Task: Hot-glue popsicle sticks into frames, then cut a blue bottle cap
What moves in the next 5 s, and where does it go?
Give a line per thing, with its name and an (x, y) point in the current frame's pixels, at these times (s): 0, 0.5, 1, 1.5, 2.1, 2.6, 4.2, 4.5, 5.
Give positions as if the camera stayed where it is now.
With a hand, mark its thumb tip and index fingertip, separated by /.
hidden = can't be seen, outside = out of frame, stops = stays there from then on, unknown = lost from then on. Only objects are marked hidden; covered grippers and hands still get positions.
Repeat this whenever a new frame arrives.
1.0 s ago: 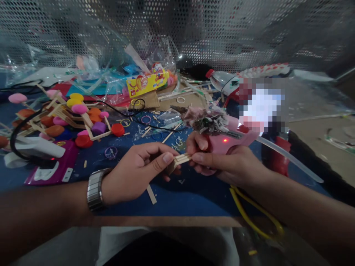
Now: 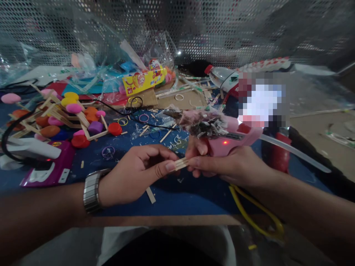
pink hot glue gun: (219, 139) (218, 138) (218, 135) (214, 130) (200, 124) (195, 123) (190, 72) (176, 105) (170, 112)
L-shaped popsicle stick frame: (180, 163) (180, 164) (180, 161) (181, 159) (183, 173) (190, 189) (177, 184) (178, 185) (171, 188)
left hand: (179, 163)/(179, 164) (180, 163)/(180, 164) (181, 161)/(179, 161) (178, 164)/(175, 163) (181, 182)/(177, 172) (189, 207)/(180, 192) (169, 192)/(169, 187) (169, 194)/(169, 189) (168, 184)/(165, 181)
right hand: (185, 167)/(202, 156) (184, 168)/(203, 155) (185, 165)/(199, 150) (196, 137)/(193, 140) (185, 162)/(181, 132) (188, 121)/(193, 136) (189, 90)/(190, 79) (186, 108)/(181, 96) (156, 72)/(150, 77)

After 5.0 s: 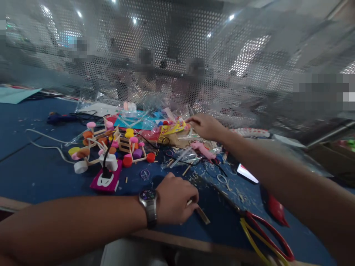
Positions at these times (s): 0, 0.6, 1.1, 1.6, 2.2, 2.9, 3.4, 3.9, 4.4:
L-shaped popsicle stick frame: (200, 211) (191, 213) (191, 216) stops
clear plastic bag of bottle caps: (177, 123) (169, 126) (162, 127) (160, 128) (160, 131) stops
left hand: (197, 207)/(194, 205) (193, 201)/(193, 198) (195, 201)/(194, 197) (197, 202)/(195, 198) (198, 203)/(196, 199) stops

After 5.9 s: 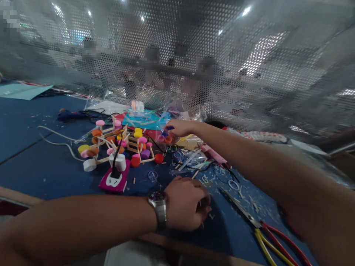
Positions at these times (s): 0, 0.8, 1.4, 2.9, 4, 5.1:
L-shaped popsicle stick frame: (202, 225) (202, 224) (204, 225) (203, 224) (204, 222) (204, 205)
red bottle cap: hidden hidden hidden hidden (177, 110) (203, 173)
left hand: (209, 211)/(206, 207) (209, 210)/(207, 207) (209, 211)/(206, 207) (209, 210)/(207, 207) (211, 208)/(209, 201) (215, 182)/(210, 169)
right hand: (164, 136)/(162, 132) (164, 137)/(163, 133) (162, 130)/(160, 125) (163, 134)/(163, 130) (179, 119)/(175, 120) (214, 181)/(212, 183)

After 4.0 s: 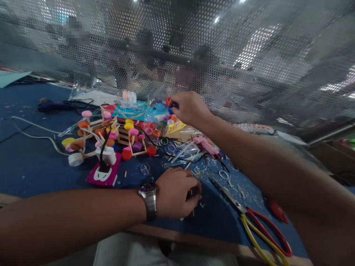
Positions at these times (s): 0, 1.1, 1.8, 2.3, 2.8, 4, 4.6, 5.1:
L-shaped popsicle stick frame: (193, 211) (196, 192) stops
red bottle cap: (169, 101) (193, 164) (186, 154) (192, 164) (192, 168) hidden hidden (197, 173)
blue bottle cap: (171, 111) hidden (195, 167) hidden hidden (194, 165) (197, 170) (193, 162)
left hand: (200, 198)/(199, 191) (205, 173)/(201, 161) (199, 157)/(193, 155) (197, 171)/(194, 166) (191, 172)/(191, 168) (195, 170)/(201, 162) (202, 176)/(204, 167) (197, 167)/(201, 162)
right hand: (171, 110)/(167, 111) (204, 172)/(202, 175) (199, 165)/(194, 167) (198, 170)/(196, 174) (197, 175)/(195, 175) (193, 180)/(196, 181) (197, 174)/(195, 176) (204, 165)/(205, 170)

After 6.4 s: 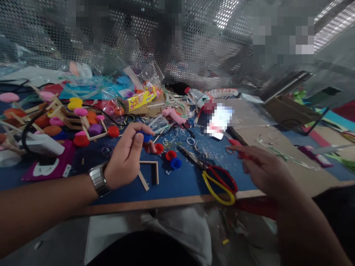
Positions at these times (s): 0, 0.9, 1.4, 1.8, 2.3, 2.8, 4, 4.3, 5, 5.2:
blue bottle cap: (146, 137) (140, 132) (143, 132) (146, 134) (150, 136) (146, 132) (143, 134) (142, 135) (144, 147) (144, 149)
red utility knife: (242, 151) (221, 146) (175, 136) (173, 136) (175, 127) (174, 140) (171, 142) (171, 142) (171, 148) (171, 149)
left hand: (146, 132)/(151, 135) (138, 122)/(142, 129) (138, 123)/(147, 131) (142, 125)/(150, 133) (155, 135)/(149, 132) (151, 137)/(148, 126) (152, 140)/(149, 128) (158, 146)/(149, 132) (170, 157)/(150, 148) (171, 158)/(150, 151)
right hand: (234, 157)/(223, 150) (208, 152)/(202, 148) (164, 148)/(161, 145) (164, 148)/(164, 149) (173, 138)/(172, 145) (169, 148)/(165, 135) (167, 148)/(159, 138) (167, 148)/(159, 138) (171, 155)/(162, 145) (171, 156)/(161, 146)

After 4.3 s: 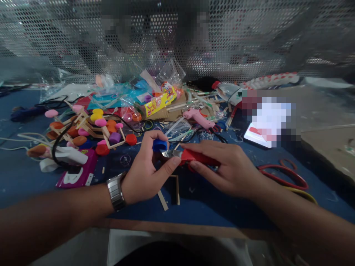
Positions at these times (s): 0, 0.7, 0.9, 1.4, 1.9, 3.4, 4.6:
blue bottle cap: (160, 146) (162, 159) (162, 162) (161, 167) (161, 167) (161, 170) (162, 157)
red utility knife: (195, 157) (197, 165) (198, 167) (198, 169) (197, 170) (198, 171) (197, 165)
left hand: (179, 158)/(168, 142) (195, 175)/(169, 161) (195, 177)/(169, 165) (196, 179)/(168, 171) (196, 180)/(168, 173) (197, 179)/(166, 176) (194, 174)/(172, 160)
right hand: (190, 161)/(181, 147) (196, 171)/(183, 156) (196, 172)/(183, 158) (197, 173)/(183, 161) (197, 176)/(181, 163) (196, 175)/(182, 165) (195, 169)/(184, 155)

